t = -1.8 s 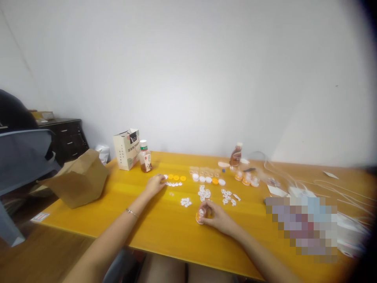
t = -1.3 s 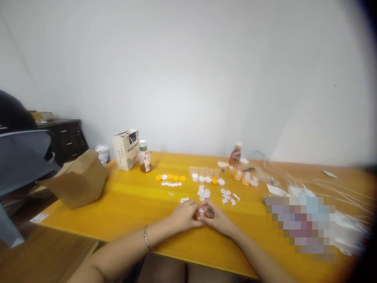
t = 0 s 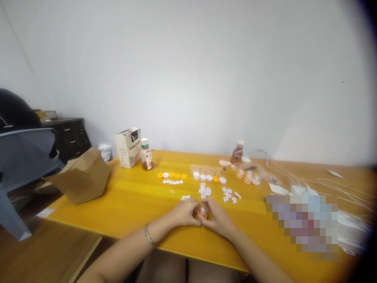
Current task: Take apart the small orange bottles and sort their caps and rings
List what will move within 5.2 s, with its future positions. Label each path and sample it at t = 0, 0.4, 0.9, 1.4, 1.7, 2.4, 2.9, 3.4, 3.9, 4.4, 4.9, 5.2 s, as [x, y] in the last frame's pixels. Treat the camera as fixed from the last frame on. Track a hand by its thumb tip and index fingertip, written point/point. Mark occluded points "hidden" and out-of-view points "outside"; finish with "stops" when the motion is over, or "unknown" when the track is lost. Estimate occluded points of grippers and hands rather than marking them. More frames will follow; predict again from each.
clear plastic cup: [203, 210] [203, 209] [203, 210] [208, 205] [205, 203] [188, 167] stops
white plastic inner ring: hidden hidden hidden hidden hidden [202, 213] [201, 212] [201, 212] [204, 205] [199, 197] [201, 196] [203, 199]
left hand: [200, 222]/[200, 213] [200, 221]/[198, 212] [200, 221]/[199, 213] [208, 218]/[208, 198] [209, 211]/[210, 200] [190, 169]/[188, 168] [199, 182]/[200, 182] [200, 213]/[204, 214] [204, 206]/[206, 204] [202, 202]/[199, 198] [202, 200]/[203, 198] [202, 199]/[205, 197]
right hand: [202, 214]/[200, 206] [201, 214]/[201, 208] [203, 212]/[200, 208] [206, 208]/[208, 198] [205, 209]/[209, 197] [201, 218]/[201, 214] [200, 218]/[201, 216] [199, 218]/[202, 217] [200, 217]/[201, 215] [206, 202]/[203, 200] [201, 197]/[201, 198] [204, 196]/[202, 199]

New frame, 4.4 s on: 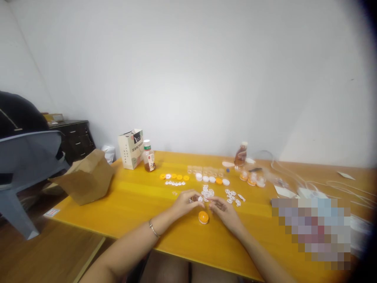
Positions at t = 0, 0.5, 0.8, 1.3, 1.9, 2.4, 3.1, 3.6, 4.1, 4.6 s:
right hand: [208, 205]/[206, 202] [203, 199]/[204, 201] [206, 198]/[204, 202] [206, 201]/[203, 203] [207, 196]/[205, 200] [205, 199]/[204, 200] [205, 198]/[207, 201] [215, 193]/[216, 196] [209, 196]/[210, 198] [208, 197]/[210, 196]

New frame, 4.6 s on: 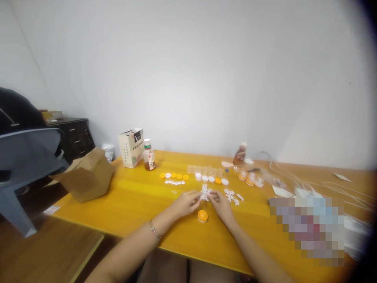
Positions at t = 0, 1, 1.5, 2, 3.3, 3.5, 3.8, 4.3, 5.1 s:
white plastic inner ring: [203, 197] [201, 197] [203, 198] [204, 198] [207, 196] [207, 196] [204, 197] [211, 206] [211, 206]
left hand: [200, 200]/[204, 196] [199, 196]/[199, 198] [199, 198]/[201, 201] [198, 197]/[199, 202] [196, 196]/[197, 200] [196, 196]/[196, 200] [196, 196]/[196, 200] [199, 198]/[198, 202] [204, 229]/[205, 213]
right hand: [208, 195]/[210, 195] [205, 199]/[201, 198] [206, 196]/[203, 197] [204, 198]/[205, 199] [206, 197]/[207, 197] [207, 197]/[207, 196] [205, 200]/[204, 194] [211, 194]/[211, 191] [236, 193]/[235, 193]

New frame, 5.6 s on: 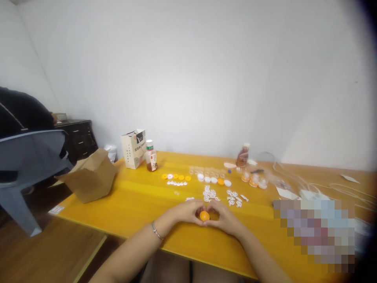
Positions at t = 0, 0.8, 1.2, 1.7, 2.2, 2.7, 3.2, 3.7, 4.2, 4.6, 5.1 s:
orange bottle cap: [204, 215] [208, 207] [212, 178] [208, 176] stops
left hand: [207, 226]/[205, 213] [206, 226]/[204, 214] [206, 227]/[206, 215] [206, 227]/[206, 215] [207, 225]/[206, 215] [207, 224]/[207, 216] [206, 217]/[208, 216] [204, 213]/[206, 214] [205, 216]/[203, 214] [191, 196]/[190, 197] [190, 198]/[187, 201]
right hand: [206, 220]/[209, 213] [211, 210]/[210, 208] [212, 179]/[215, 179] [208, 177]/[212, 180] [208, 195]/[210, 199] [205, 222]/[207, 214] [206, 219]/[206, 215] stops

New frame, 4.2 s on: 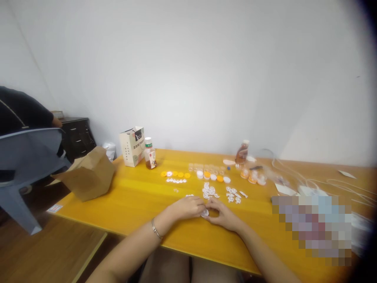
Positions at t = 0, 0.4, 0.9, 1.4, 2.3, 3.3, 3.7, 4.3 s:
left hand: [204, 213]/[202, 210] [190, 193]/[189, 194] [189, 196]/[186, 198] [204, 213]/[208, 215] [206, 215]/[205, 215] [200, 205]/[198, 204] [206, 212]/[204, 210] [204, 211]/[201, 212]

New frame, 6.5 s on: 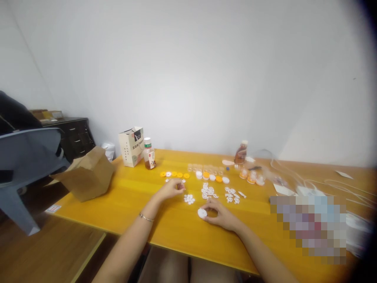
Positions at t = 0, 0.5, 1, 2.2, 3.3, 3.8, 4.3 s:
white round base cap: [202, 213] [202, 213] [202, 212] [179, 173] [169, 173] stops
small white disc: hidden hidden hidden [202, 213] [202, 213] [203, 214] [182, 188]
left hand: [182, 190]/[183, 190] [175, 191]/[175, 193] unknown
right hand: [204, 216]/[202, 211] [204, 217]/[202, 211] [204, 217]/[201, 211] [211, 198]/[208, 194] [244, 180]/[246, 179] unknown

